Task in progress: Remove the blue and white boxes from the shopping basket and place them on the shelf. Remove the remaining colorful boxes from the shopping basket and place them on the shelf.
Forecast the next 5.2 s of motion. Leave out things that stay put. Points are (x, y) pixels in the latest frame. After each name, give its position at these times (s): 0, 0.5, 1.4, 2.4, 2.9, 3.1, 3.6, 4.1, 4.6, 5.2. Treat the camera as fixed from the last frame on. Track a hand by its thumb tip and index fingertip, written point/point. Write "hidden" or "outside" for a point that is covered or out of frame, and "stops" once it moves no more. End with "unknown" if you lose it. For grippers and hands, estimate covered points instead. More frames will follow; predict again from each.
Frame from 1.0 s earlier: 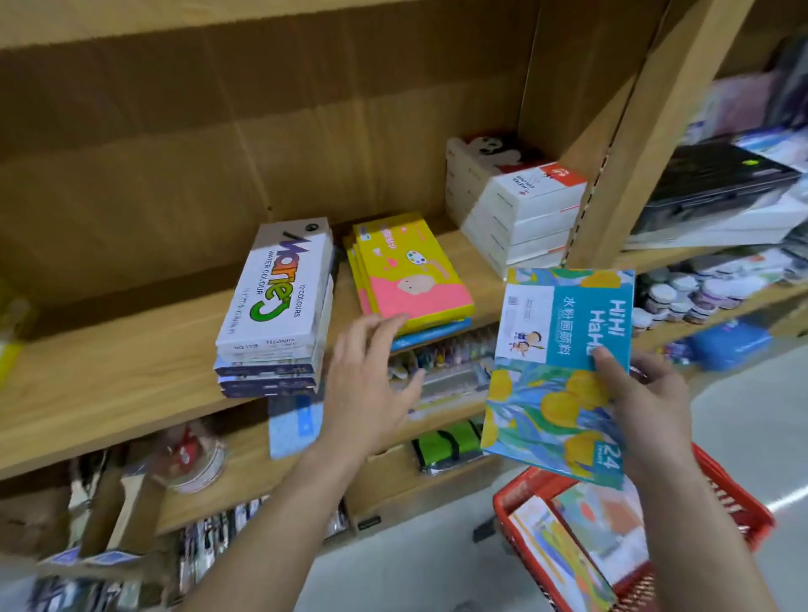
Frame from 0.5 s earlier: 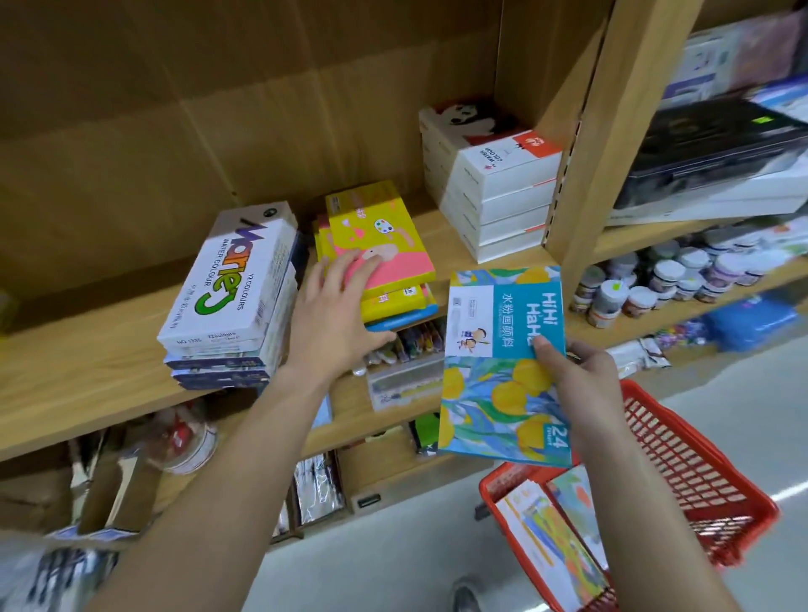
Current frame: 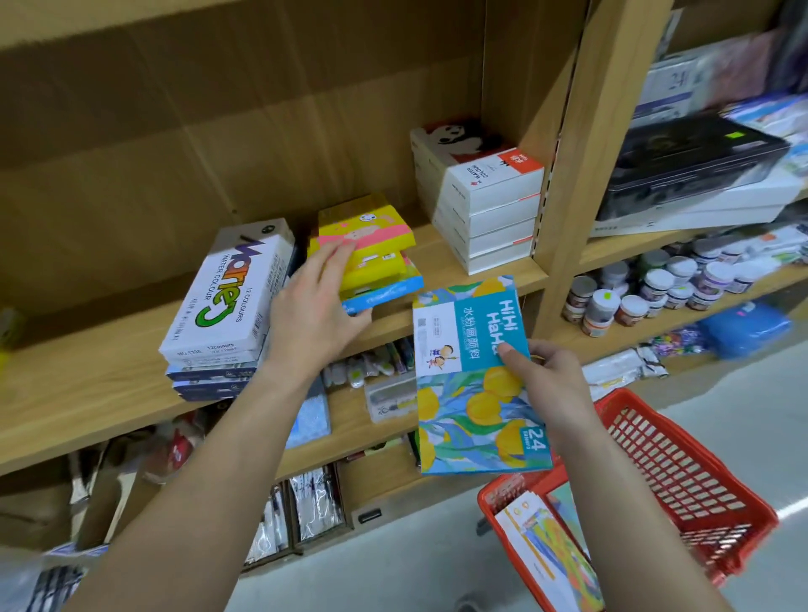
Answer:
blue tulip-print paint box: (477, 379) (405, 345) (425, 286) stops
stack of yellow and pink boxes: (362, 249) (361, 250) (358, 251) (410, 227) stops
stack of Marie's watercolour boxes: (231, 300) (231, 300) (231, 300) (231, 300) (262, 276) (309, 251) (322, 246) stops
stack of narrow colorful boxes with orange stripe: (549, 555) (549, 555) (549, 555) (549, 555) (549, 555) (549, 555) (549, 555) (549, 555) (539, 542) (560, 528)
left hand: (366, 309)/(347, 243) (364, 327)/(348, 261) (364, 347)/(332, 273) (182, 340)/(165, 298) (276, 352)/(249, 304) (318, 322)/(282, 269) (486, 477)/(488, 457) (546, 457)/(550, 445) (533, 457)/(550, 443) (536, 458)/(558, 442)
right hand: (501, 342)/(497, 349) (456, 328)/(462, 306) (416, 334)/(435, 301) (337, 337)/(349, 307) (316, 367)/(345, 321) (378, 385)/(403, 346) (591, 495)/(613, 479) (549, 532)/(566, 536) (531, 532)/(557, 528) (554, 521)/(575, 520)

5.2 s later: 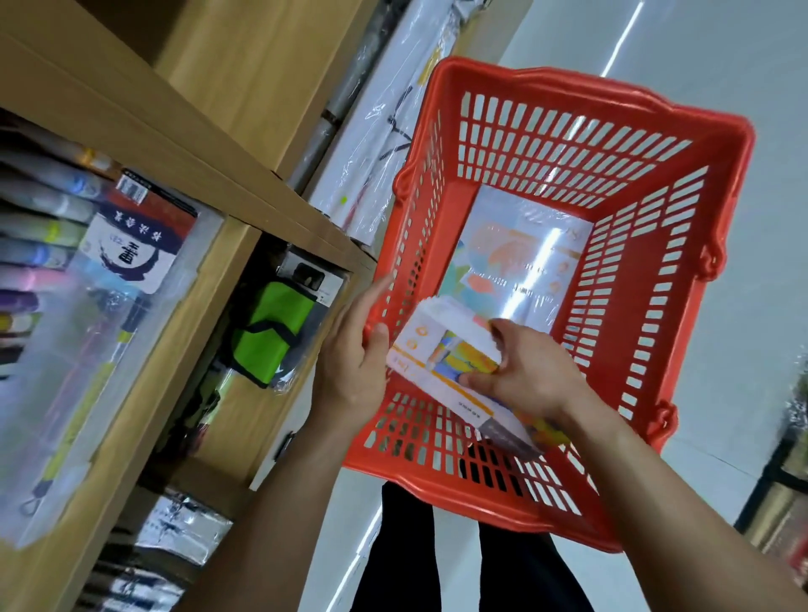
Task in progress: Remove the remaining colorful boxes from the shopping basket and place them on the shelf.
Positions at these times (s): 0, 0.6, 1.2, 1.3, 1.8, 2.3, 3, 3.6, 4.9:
stack of narrow colorful boxes with orange stripe: (470, 376) (778, 357) (741, 352) (752, 352) hidden hidden hidden hidden hidden
wide pastel-patterned paint box: (515, 262) (514, 265) (542, 263) (549, 262) hidden hidden hidden hidden hidden
left hand: (379, 320)/(392, 273) (489, 292)/(441, 257) (512, 278)/(504, 261) (519, 281)/(512, 261) unknown
right hand: (458, 377)/(480, 341) (800, 333)/(778, 327) (767, 329)/(726, 330) (770, 322)/(741, 325) unknown

